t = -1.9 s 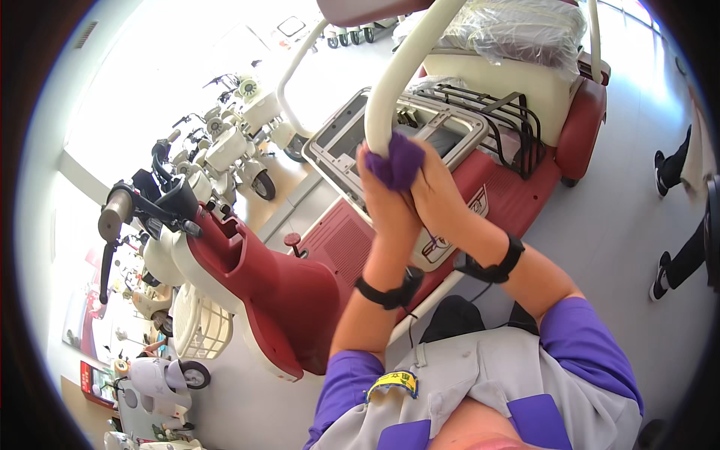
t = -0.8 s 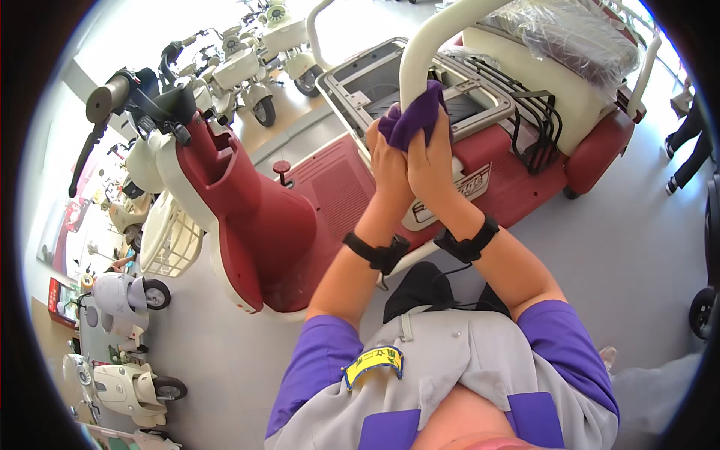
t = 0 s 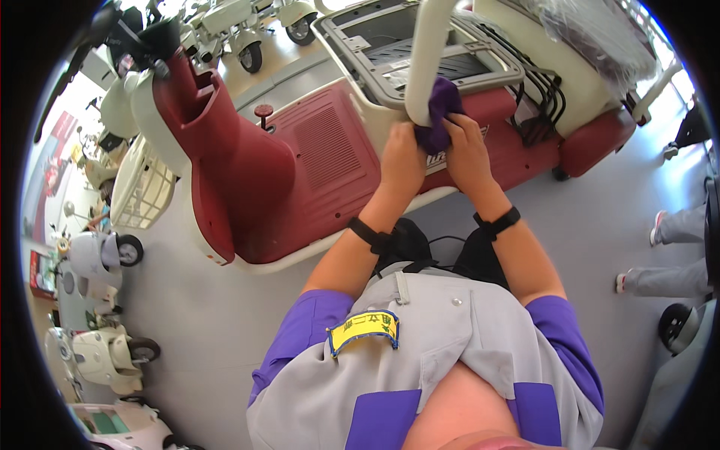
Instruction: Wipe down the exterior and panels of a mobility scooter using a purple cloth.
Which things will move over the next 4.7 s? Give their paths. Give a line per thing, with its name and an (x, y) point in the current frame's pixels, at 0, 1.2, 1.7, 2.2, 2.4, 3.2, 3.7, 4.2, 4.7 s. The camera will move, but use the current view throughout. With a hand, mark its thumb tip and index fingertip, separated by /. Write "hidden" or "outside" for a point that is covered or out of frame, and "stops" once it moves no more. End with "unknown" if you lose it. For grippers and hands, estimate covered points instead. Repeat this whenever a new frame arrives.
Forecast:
purple cloth: (440, 116) (396, 136) (380, 116) (362, 106) (385, 137) (373, 128) (390, 141) (386, 146) (380, 139)
left hand: (416, 143)/(412, 125) (403, 147)/(389, 121) (380, 123)/(371, 99) (348, 86)/(361, 71) (373, 127)/(368, 109) (366, 123)/(368, 108) (382, 142)/(373, 123) (375, 139)/(377, 125) (368, 131)/(374, 118)
right hand: (449, 141)/(442, 119) (411, 162)/(410, 135) (392, 160)/(398, 136) (369, 153)/(369, 119) (396, 171)/(396, 145) (382, 162)/(383, 138) (412, 175)/(410, 157) (405, 175)/(400, 157) (388, 164)/(386, 153)

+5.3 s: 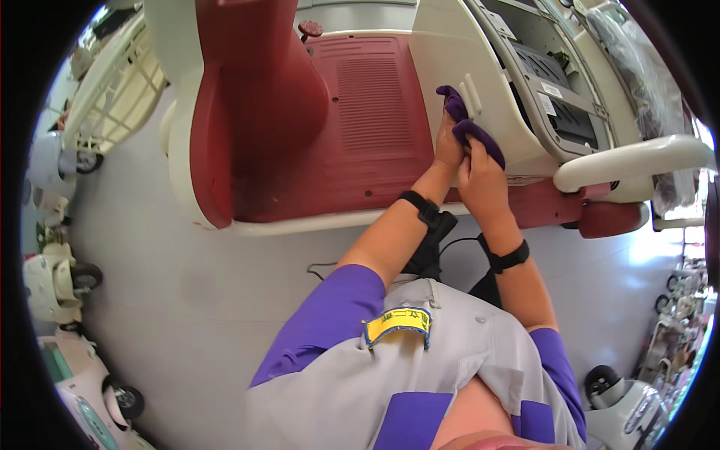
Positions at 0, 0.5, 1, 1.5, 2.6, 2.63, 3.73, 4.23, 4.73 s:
purple cloth: (465, 124) (465, 123) (500, 122) (468, 67) (499, 144) (494, 150) (465, 164) (469, 172) (454, 148)
left hand: (450, 112)/(465, 107) (444, 109)/(456, 105) (497, 126)/(489, 89) (458, 22)/(456, 11) (505, 165)/(499, 122) (505, 173)/(499, 130) (460, 157)/(458, 158) (449, 162)/(445, 149) (441, 137)/(431, 136)
right hand: (467, 158)/(468, 138) (469, 160)/(470, 141) (500, 180)/(511, 156) (466, 131)/(478, 96) (493, 186)/(509, 168) (491, 187)/(506, 170) (463, 193)/(471, 178) (467, 189)/(474, 178) (456, 184)/(452, 162)

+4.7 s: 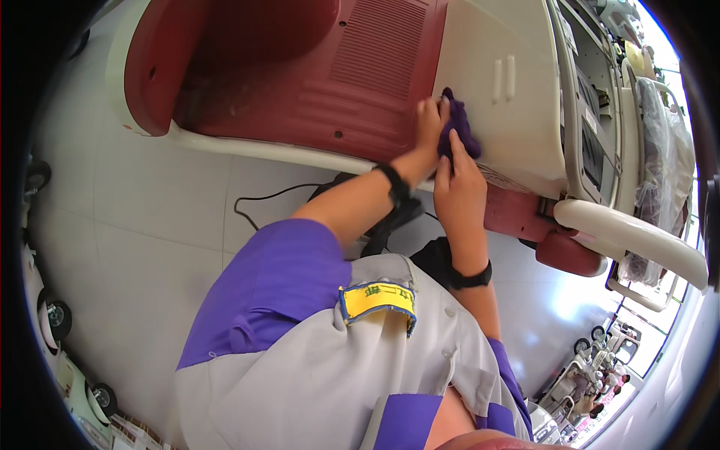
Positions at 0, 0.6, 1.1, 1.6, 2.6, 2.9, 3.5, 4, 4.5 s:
purple cloth: (457, 124) (460, 91) (457, 83) (456, 81) (450, 161) (462, 124) (516, 157) (525, 173) (560, 181)
left hand: (445, 107)/(433, 101) (454, 100)/(448, 86) (457, 92)/(453, 80) (458, 90)/(452, 78) (447, 142)/(440, 122) (451, 93)/(457, 84) (500, 164)/(521, 152) (516, 183)/(532, 176) (531, 188)/(552, 184)
right hand: (447, 163)/(452, 138) (429, 122)/(460, 98) (450, 114)/(456, 105) (449, 114)/(457, 109) (458, 206)/(462, 190) (467, 182)/(472, 159) (509, 187)/(535, 180) (519, 185)/(533, 185) (547, 189)/(564, 191)

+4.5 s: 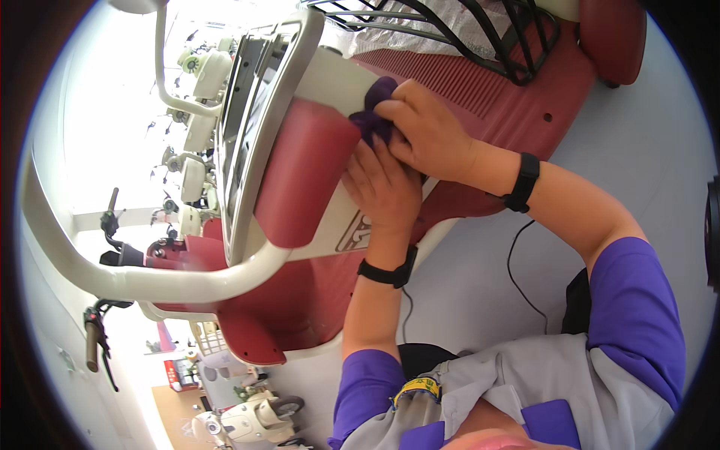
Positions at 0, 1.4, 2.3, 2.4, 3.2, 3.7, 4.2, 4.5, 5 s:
purple cloth: (376, 110) (356, 199) (308, 212) (303, 221) (319, 246) (308, 252) (332, 245) (306, 214) (365, 122)
left hand: (407, 151)/(379, 129) (352, 219)/(326, 189) (290, 238)/(268, 223) (297, 255)/(279, 245) (363, 252)/(348, 250) (374, 252)/(350, 253) (383, 258)/(367, 259) (369, 219)/(341, 209) (380, 187)/(366, 167)
right hand: (396, 130)/(383, 104) (338, 106)/(305, 89) (300, 157)/(283, 144) (307, 170)/(287, 158) (289, 226)/(260, 223) (288, 235)/(256, 243) (323, 250)/(284, 258) (319, 199)/(292, 205) (381, 131)/(368, 99)

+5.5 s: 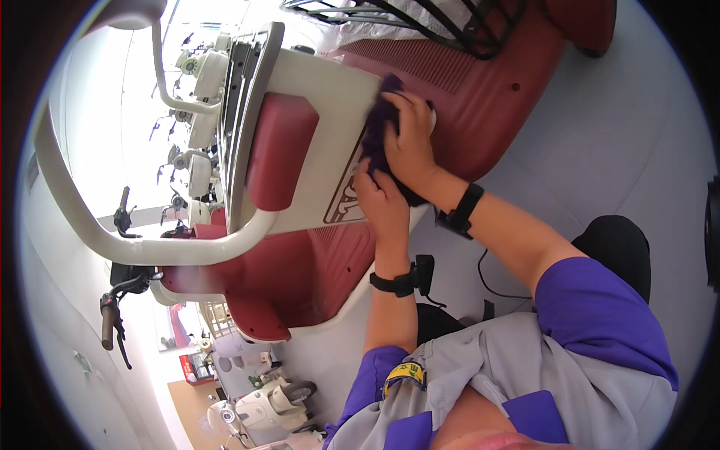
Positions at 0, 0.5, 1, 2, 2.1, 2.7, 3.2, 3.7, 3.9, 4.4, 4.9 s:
purple cloth: (380, 130) (391, 197) (360, 190) (320, 209) (320, 210) (333, 196) (333, 210) (398, 243) (338, 215) (389, 199) (388, 195)
left hand: (380, 169)/(369, 158) (400, 209)/(383, 201) (371, 213)/(355, 197) (330, 226)/(311, 220) (327, 224)/(307, 218) (348, 219)/(328, 211) (346, 219)/(335, 216) (388, 240)/(381, 232) (343, 226)/(326, 219) (393, 225)/(383, 214) (389, 207)/(376, 193)
right hand: (391, 129)/(394, 98) (387, 194)/(390, 174) (374, 189)/(361, 172) (334, 193)/(315, 184) (333, 195)/(313, 186) (345, 185)/(326, 176) (346, 205)/(322, 197) (402, 226)/(395, 219) (357, 205)/(343, 198) (400, 187)/(393, 178) (403, 185)/(399, 173)

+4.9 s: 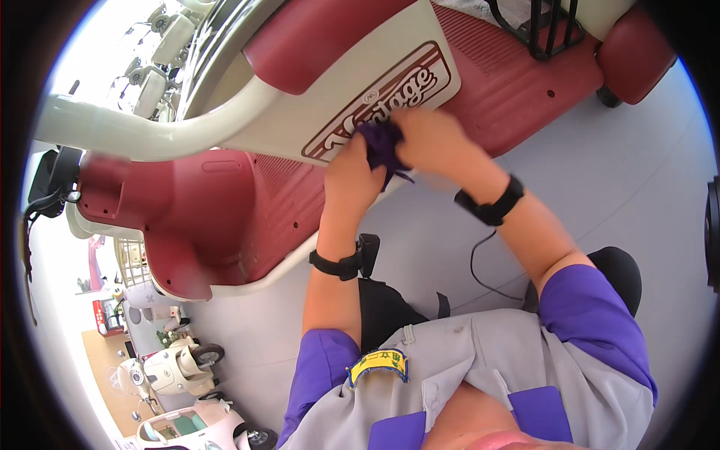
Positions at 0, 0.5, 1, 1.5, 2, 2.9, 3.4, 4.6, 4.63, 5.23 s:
purple cloth: (381, 146) (404, 146) (376, 127) (319, 159) (342, 200) (311, 194) (322, 183) (303, 221) (303, 222) (320, 211)
left hand: (378, 161)/(367, 140) (388, 147)/(383, 125) (397, 172)/(378, 157) (369, 187)/(365, 187) (341, 213)/(338, 206) (304, 218)/(309, 212) (334, 211)/(336, 206) (297, 233)/(303, 226) (299, 231)/(304, 225) (308, 211)/(316, 204)
right hand: (405, 140)/(401, 127) (424, 119)/(422, 116) (378, 102)/(370, 88) (323, 162)/(307, 158) (335, 181)/(332, 169) (302, 179)/(304, 168) (332, 175)/(325, 158) (316, 224)/(304, 211) (317, 221)/(306, 211) (331, 199)/(323, 188)

